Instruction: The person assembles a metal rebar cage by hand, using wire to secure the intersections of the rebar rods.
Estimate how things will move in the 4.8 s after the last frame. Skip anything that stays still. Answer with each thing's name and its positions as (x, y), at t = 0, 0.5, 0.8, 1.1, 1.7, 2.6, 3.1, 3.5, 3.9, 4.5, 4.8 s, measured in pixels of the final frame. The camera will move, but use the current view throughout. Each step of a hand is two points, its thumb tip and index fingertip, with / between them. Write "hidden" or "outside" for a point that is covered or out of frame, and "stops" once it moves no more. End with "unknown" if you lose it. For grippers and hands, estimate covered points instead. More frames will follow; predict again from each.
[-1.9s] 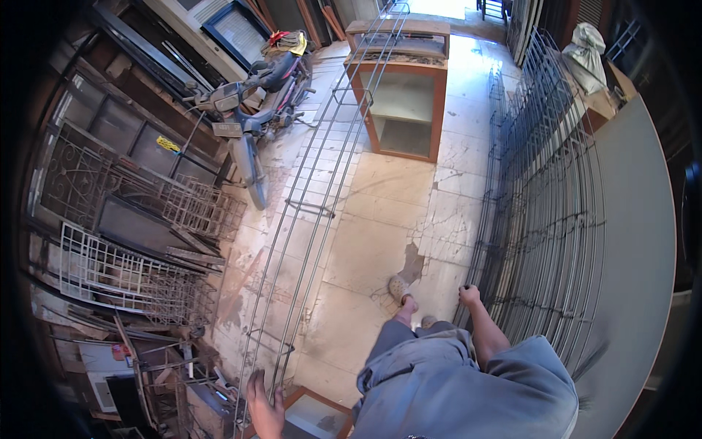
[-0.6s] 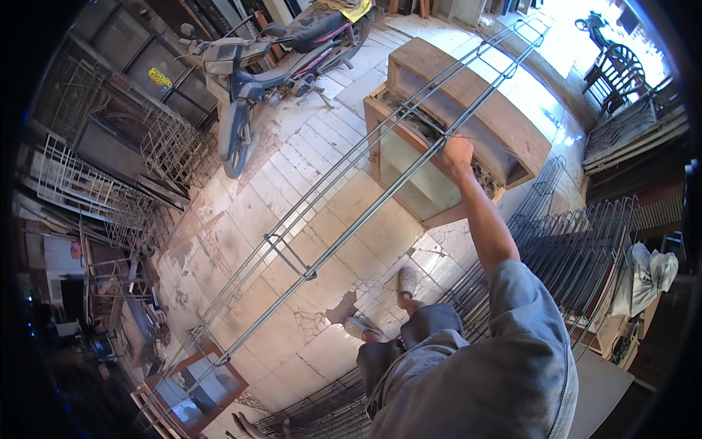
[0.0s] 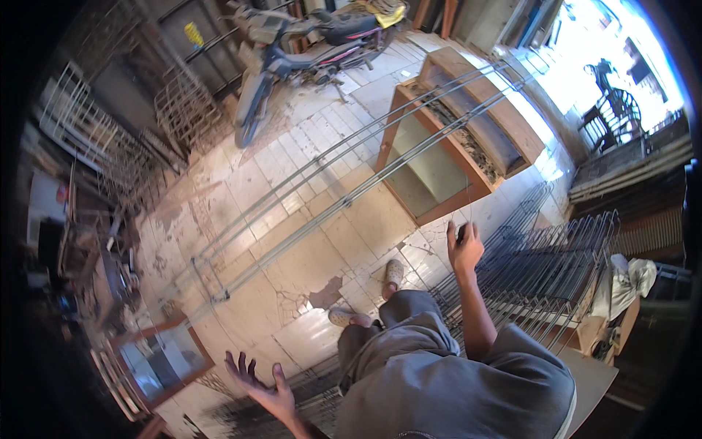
thin piece of tie wire: (463, 219) (296, 344) (249, 387) (204, 400) (185, 423) (166, 438) (153, 434) (145, 431) (141, 434) (127, 427) (123, 423)
left hand: (272, 364)/(230, 358) (268, 339)/(283, 326) (215, 393)/(214, 387) (178, 416)/(176, 408) outside/(174, 435) outside outside/(150, 435) (143, 432)/(142, 429) (133, 426)/(132, 423) (115, 421)/(113, 418) (109, 417)/(107, 415)
right hand: (452, 224)/(462, 236) (297, 359)/(309, 352) (270, 388)/(274, 381) (236, 387)/(238, 385) (186, 404)/(186, 401) (169, 434)/(167, 433) (151, 428)/(148, 425) (144, 428)/(140, 426) (144, 434)/(141, 430) (137, 435)/(135, 432) (135, 431)/(131, 424)

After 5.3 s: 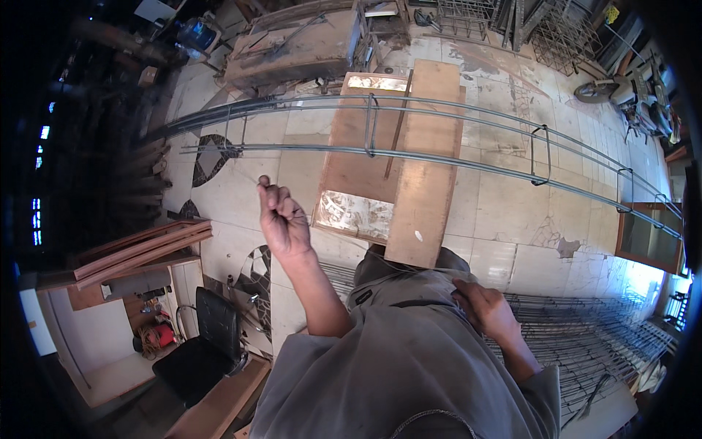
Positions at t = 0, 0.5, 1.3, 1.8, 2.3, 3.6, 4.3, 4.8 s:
long rebar cage with rectangular stirrups: (540, 155) (540, 155) (546, 160) (544, 158) (545, 160) (547, 162) stops
thin piece of tie wire: (378, 261) (359, 202) (449, 272) (419, 233) (405, 228) (384, 200) (373, 180) (379, 160)
left hand: (254, 189)/(261, 182) (345, 188)/(369, 191) (352, 152)/(349, 146) (354, 152)/(347, 149) (368, 154)/(363, 153) (377, 150)/(363, 158) (372, 143)/(370, 148) (375, 148)/(377, 151)
right hand: (454, 300)/(456, 281) (349, 230)/(362, 203) (441, 283)/(434, 282) (410, 249)/(409, 252) (398, 240)/(393, 246) (377, 224)/(377, 215) (374, 205)/(374, 204) (382, 168)/(382, 168)

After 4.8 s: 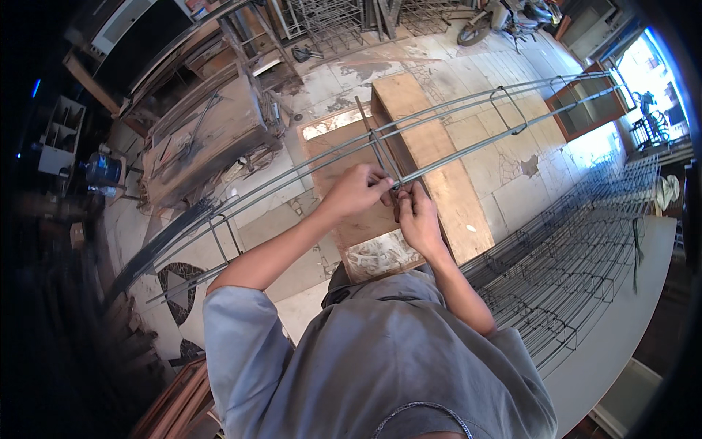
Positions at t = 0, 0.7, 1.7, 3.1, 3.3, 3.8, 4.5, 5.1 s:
thin piece of tie wire: (397, 190) (399, 187) (401, 187) (399, 157) (397, 157) (389, 159) (390, 160) (433, 113)
left hand: (391, 180)/(388, 183) (398, 174)/(398, 178) (394, 184)/(392, 180) (411, 182)/(399, 186) (409, 181)/(398, 186) (403, 189)/(393, 184) (404, 195)/(400, 194) (402, 193)/(396, 184)
right hand: (403, 195)/(402, 195) (407, 191)/(409, 191) (405, 189)/(408, 193) (400, 136)/(388, 116) (395, 136)/(386, 114) (389, 138)/(381, 119) (388, 144)/(372, 125) (383, 143)/(372, 126)

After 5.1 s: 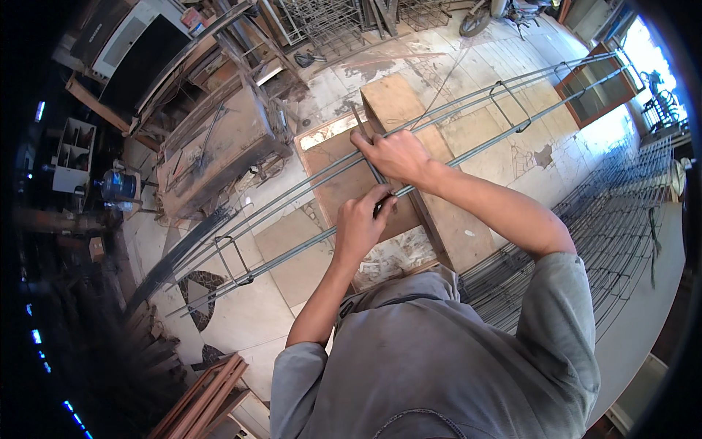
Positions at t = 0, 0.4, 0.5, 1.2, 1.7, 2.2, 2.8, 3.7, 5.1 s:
thin piece of tie wire: (422, 115) (423, 115) (423, 114) (406, 200) (400, 196) (402, 197) (429, 207) (408, 204) (406, 208)
right hand: (374, 151)/(361, 135) (374, 150)/(362, 133) (375, 149)/(363, 133) (420, 202)/(410, 196) (405, 197)/(390, 178) (401, 204)/(402, 202) (400, 211)/(409, 216) (415, 221)/(419, 201) (403, 221)/(409, 205)

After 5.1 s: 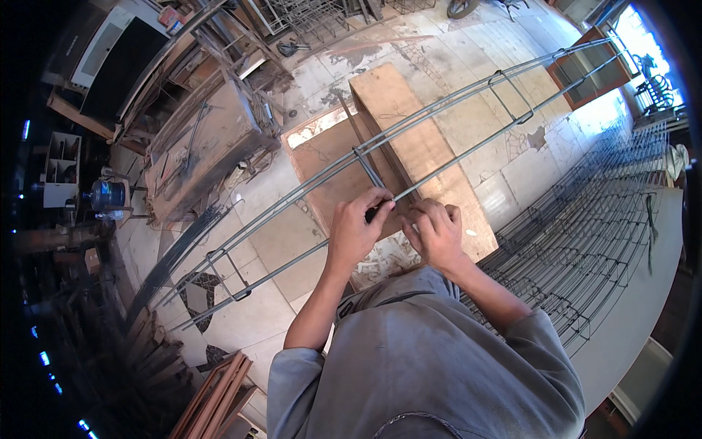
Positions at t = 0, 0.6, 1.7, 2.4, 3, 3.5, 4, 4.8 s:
long rebar cage with rectangular stirrups: (510, 97) (510, 97) (504, 101) (503, 102) (504, 101) (507, 105) (507, 105) (496, 109)
thin piece of tie wire: (404, 211) (399, 197) (398, 199) (371, 193) (393, 191) (397, 196) (413, 208) (456, 205)
left hand: (391, 204)/(387, 199) (389, 204)/(388, 197) (392, 204)/(388, 195) (388, 189)/(384, 191) (389, 175)/(381, 185) (389, 179)/(385, 183) (414, 193)/(413, 191) (395, 202)/(403, 189)
right hand: (402, 223)/(407, 208) (404, 220)/(402, 205) (426, 212)/(421, 201) (390, 204)/(381, 192) (402, 197)/(404, 189) (406, 208)/(408, 203) (377, 222)/(388, 204) (457, 244)/(468, 221)

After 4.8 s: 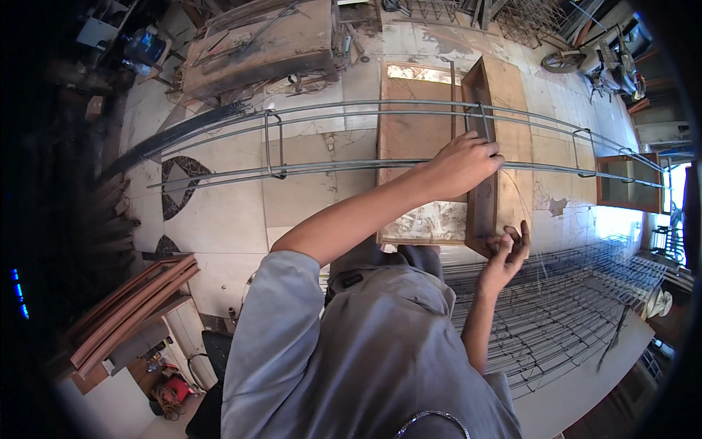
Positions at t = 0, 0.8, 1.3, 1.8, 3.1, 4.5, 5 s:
long rebar cage with rectangular stirrups: (584, 153) (589, 163) (599, 164) (573, 133) stops
thin piece of tie wire: (520, 203) (465, 208) (519, 237) (475, 248) (567, 266) (666, 259) (663, 264)
left hand: (485, 168)/(496, 163) (277, 179)/(260, 165) (272, 175)/(257, 168) (475, 168)/(479, 158) (596, 203)/(603, 186) (686, 211)/(683, 204) unknown
right hand: (507, 235)/(521, 223) (448, 226)/(444, 220) (482, 224)/(485, 214) (470, 252)/(472, 246) (568, 269)/(563, 264) (667, 263)/(665, 260) (664, 267)/(661, 265)

